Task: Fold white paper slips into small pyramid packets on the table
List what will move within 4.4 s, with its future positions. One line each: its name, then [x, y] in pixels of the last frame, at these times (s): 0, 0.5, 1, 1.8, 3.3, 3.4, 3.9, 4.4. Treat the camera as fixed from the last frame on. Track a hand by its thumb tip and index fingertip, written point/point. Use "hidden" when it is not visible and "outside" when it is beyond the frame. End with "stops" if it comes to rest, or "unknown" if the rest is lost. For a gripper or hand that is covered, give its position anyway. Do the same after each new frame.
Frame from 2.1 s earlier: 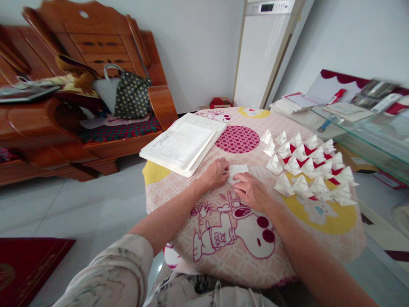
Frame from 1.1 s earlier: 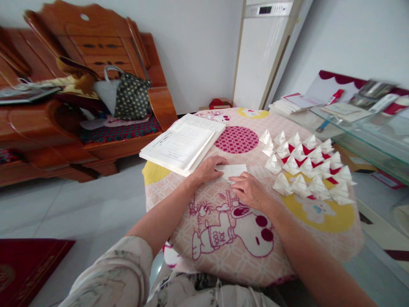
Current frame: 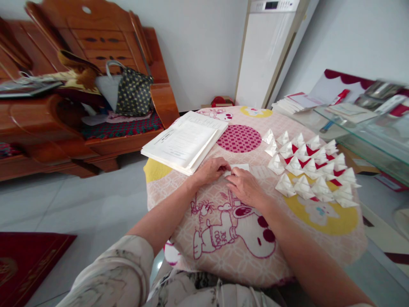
left hand: [221, 172]/[230, 171] [222, 171]/[230, 172] [222, 171]/[231, 173] [224, 184]/[233, 189] [226, 188]/[235, 191] [226, 188]/[235, 192] [225, 191]/[235, 192] [226, 184]/[235, 185]
right hand: [228, 184]/[228, 185] [240, 188]/[239, 190] [248, 182]/[242, 186] [240, 173]/[239, 180] [239, 172]/[239, 177] stops

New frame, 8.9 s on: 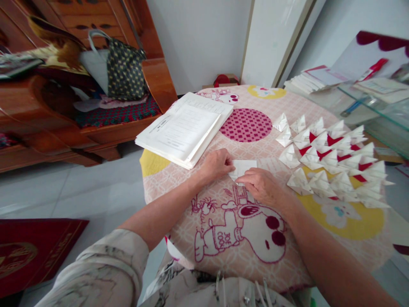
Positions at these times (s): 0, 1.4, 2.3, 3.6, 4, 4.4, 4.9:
left hand: [232, 166]/[229, 168] [231, 167]/[230, 168] [231, 167]/[230, 168] [230, 167]/[231, 165] [226, 170]/[234, 160] [216, 165]/[228, 160] [228, 172]/[236, 174]

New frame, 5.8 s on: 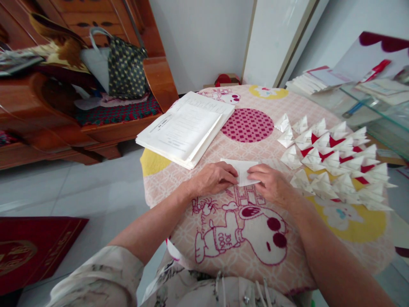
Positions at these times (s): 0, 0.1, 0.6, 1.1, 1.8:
right hand: [256, 182]/[247, 185] [255, 178]/[249, 182] [244, 169]/[243, 173] stops

